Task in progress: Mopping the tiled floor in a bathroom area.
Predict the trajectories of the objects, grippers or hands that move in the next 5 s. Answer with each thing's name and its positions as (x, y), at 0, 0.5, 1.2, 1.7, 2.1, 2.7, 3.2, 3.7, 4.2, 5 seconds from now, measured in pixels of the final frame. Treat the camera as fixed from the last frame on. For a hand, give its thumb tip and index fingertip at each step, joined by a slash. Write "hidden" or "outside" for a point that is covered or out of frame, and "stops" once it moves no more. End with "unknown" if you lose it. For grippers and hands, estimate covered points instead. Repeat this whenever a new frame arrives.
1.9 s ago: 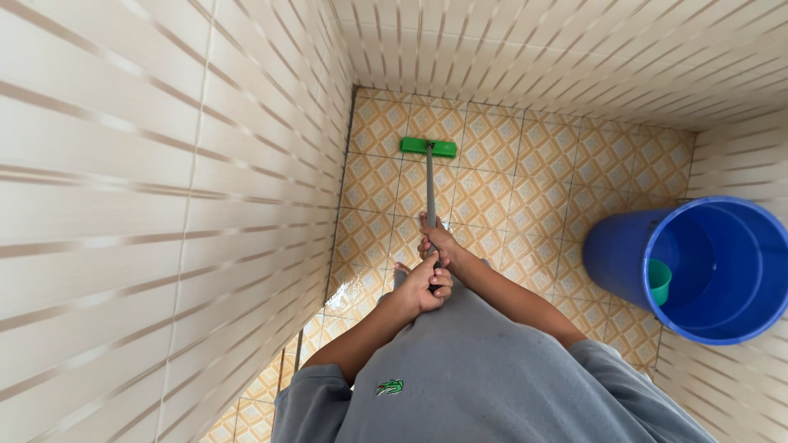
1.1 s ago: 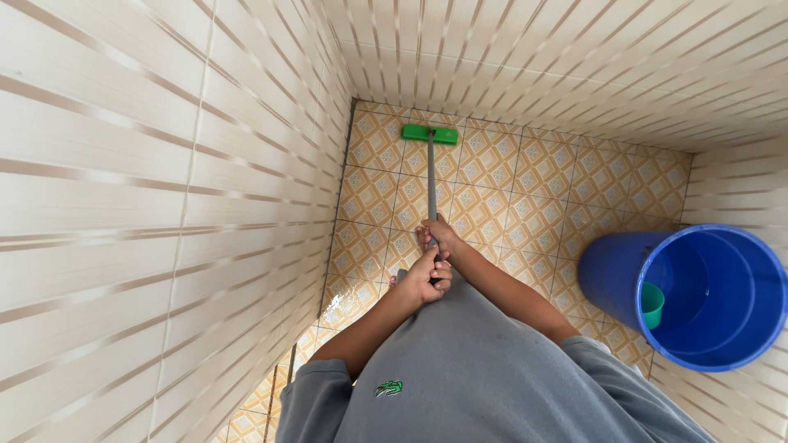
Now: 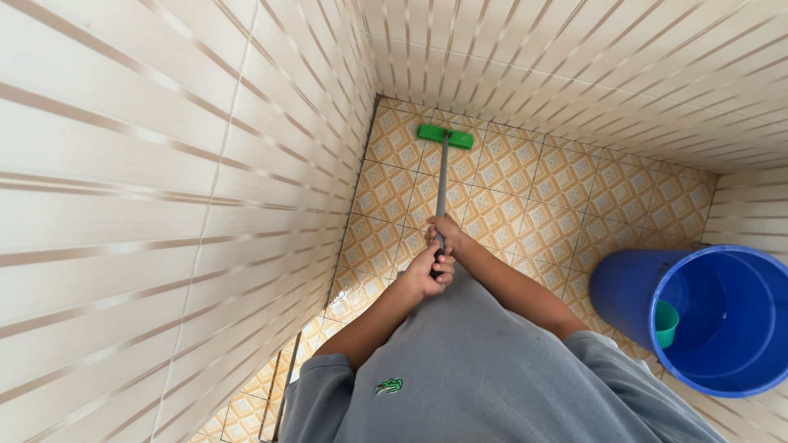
green-headed mop with gray handle: (442, 182) (410, 219) (387, 232) (390, 208) (398, 182) (401, 171) (411, 211) (436, 257) (477, 233) (560, 184)
left hand: (436, 238)/(445, 251) (409, 272)/(417, 282) (384, 294)/(389, 306) (388, 269)/(395, 279) (395, 244)/(403, 254) (400, 231)/(410, 242) (401, 273)/(409, 286) (420, 318)/(425, 334) (447, 296)/(450, 313) (529, 242)/(535, 260)
right hand: (426, 219)/(433, 218) (394, 253)/(408, 255) (373, 273)/(382, 275) (377, 253)/(379, 236) (385, 228)/(388, 229) (392, 214)/(397, 216) (395, 247)/(402, 253) (422, 281)/(419, 295) (451, 264)/(453, 269) (529, 218)/(529, 219)

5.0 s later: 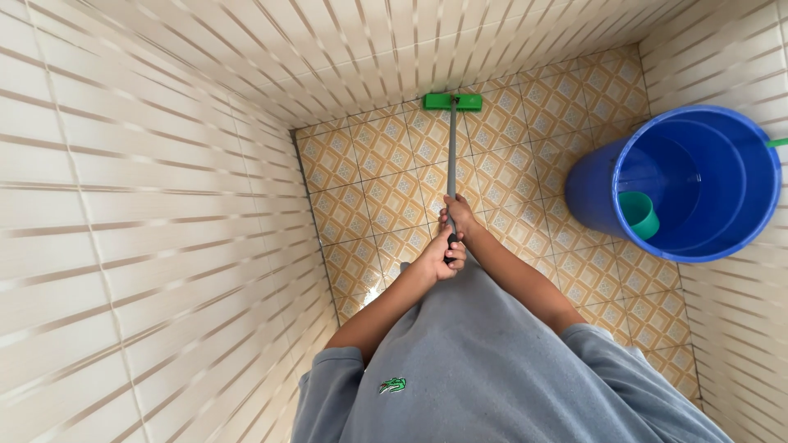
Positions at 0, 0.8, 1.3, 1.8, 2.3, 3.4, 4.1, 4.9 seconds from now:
green-headed mop with gray handle: (452, 153) (473, 167) (495, 144) (512, 124) (510, 114) (528, 70) (527, 76) (627, 49)
left hand: (447, 221)/(459, 235) (469, 222)/(478, 236) (482, 207)/(491, 221) (492, 187)/(502, 200) (482, 168)/(488, 181) (480, 101)/(479, 112) (484, 104)/(478, 111) (570, 76)/(570, 88)
right hand: (444, 195)/(448, 193) (457, 195)/(461, 208) (479, 178)/(478, 196) (493, 160)/(488, 173) (478, 148)/(479, 162) (487, 94)/(483, 103) (480, 99)/(480, 112) (570, 74)/(571, 79)

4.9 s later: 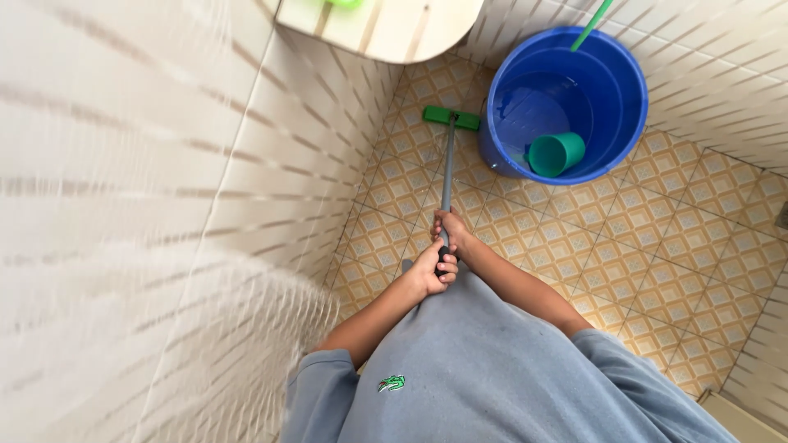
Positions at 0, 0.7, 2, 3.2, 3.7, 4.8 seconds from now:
green-headed mop with gray handle: (448, 169) (470, 110) (422, 163) (446, 120) (441, 170) (462, 207)
left hand: (441, 235)/(451, 248) (465, 175)/(478, 187) (425, 223)/(435, 232) (446, 185)/(457, 196) (422, 238)/(431, 250) (434, 260)/(441, 274)
right hand: (434, 210)/(438, 210) (456, 156)/(466, 147) (410, 211)/(416, 211) (434, 172)/(442, 159) (416, 216)/(421, 214) (434, 226)/(438, 235)

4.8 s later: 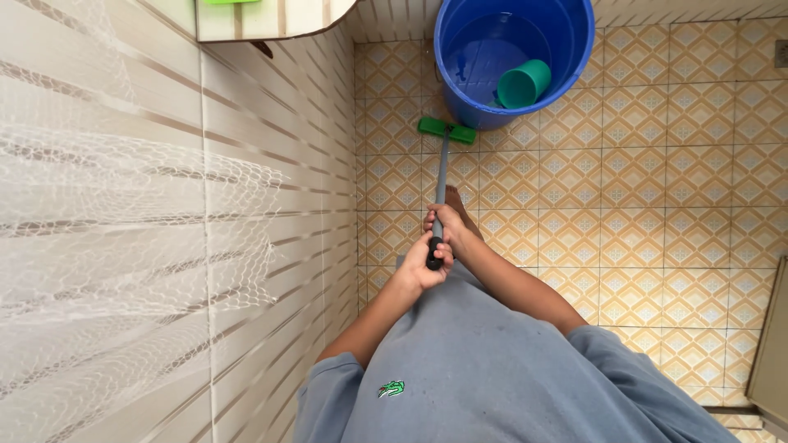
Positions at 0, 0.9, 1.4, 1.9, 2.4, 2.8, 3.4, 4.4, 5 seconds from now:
green-headed mop with gray handle: (442, 174) (511, 178) (534, 172) (556, 183) (558, 185) (549, 209) (550, 308) (501, 255) (516, 282)
left hand: (434, 230)/(444, 239) (496, 232)/(514, 248) (530, 226)/(551, 237) (571, 228)/(593, 239) (578, 243)/(595, 254) (566, 271)/(585, 281) (581, 381)/(603, 396) (543, 316)/(563, 325) (555, 343)/(576, 356)
right hand: (426, 203)/(433, 209) (483, 211)/(490, 215) (505, 205)/(514, 211) (526, 217)/(539, 219) (542, 227)/(551, 228) (538, 249)/(544, 243) (548, 348)/(549, 348) (510, 286)/(510, 281) (530, 318)/(525, 307)

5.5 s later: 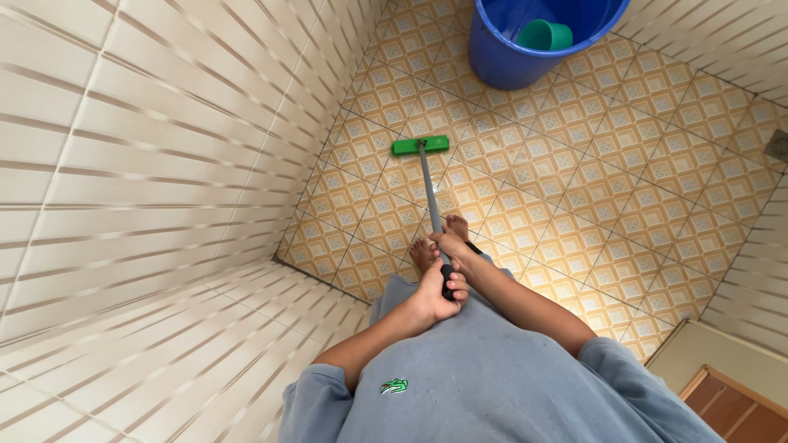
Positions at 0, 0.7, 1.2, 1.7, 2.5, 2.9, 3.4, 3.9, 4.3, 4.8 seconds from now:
green-headed mop with gray handle: (430, 193) (422, 141) (434, 109) (451, 135) (462, 180) (450, 163) (439, 141) (438, 157) (440, 202) (446, 259)
left hand: (441, 255)/(452, 269) (434, 204)/(449, 215) (451, 174)/(466, 180) (472, 205)/(488, 214) (489, 239)/(506, 249) (474, 226)/(493, 234) (465, 195)/(482, 203) (469, 210)/(481, 220) (469, 261)/(485, 270) (492, 306)/(504, 321)
right hand: (428, 233)/(433, 225) (424, 187)/(431, 178) (440, 156)/(447, 144) (457, 186)/(463, 173) (466, 221)/(466, 214) (458, 208)/(462, 195) (447, 183)/(452, 168) (446, 198)/(453, 182) (449, 243)/(455, 225) (462, 292)/(461, 277)

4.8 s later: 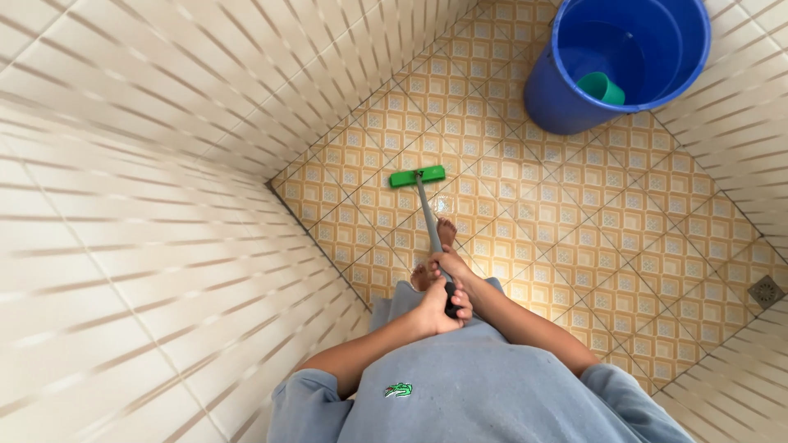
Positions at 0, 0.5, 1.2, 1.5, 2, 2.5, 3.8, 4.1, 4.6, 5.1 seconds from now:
green-headed mop with gray handle: (428, 218) (413, 221) (402, 162) (401, 153) (406, 183) (407, 207) (406, 173) (408, 160) (413, 168) (426, 210)
left hand: (450, 273)/(455, 288) (424, 281)/(436, 295) (417, 219)/(430, 228) (417, 207)/(428, 214) (420, 242)/(431, 252) (414, 260)/(426, 273) (416, 229)/(429, 241) (418, 215)/(431, 224) (422, 225)/(434, 232) (424, 266)/(435, 278)
right hand: (428, 257)/(434, 247) (413, 265)/(424, 249) (407, 208)/(418, 193) (405, 196)/(415, 184) (409, 229)/(419, 216) (405, 245)/(412, 240) (408, 217)/(415, 206) (408, 203)/(419, 192) (411, 209)/(416, 203) (416, 246)/(420, 243)

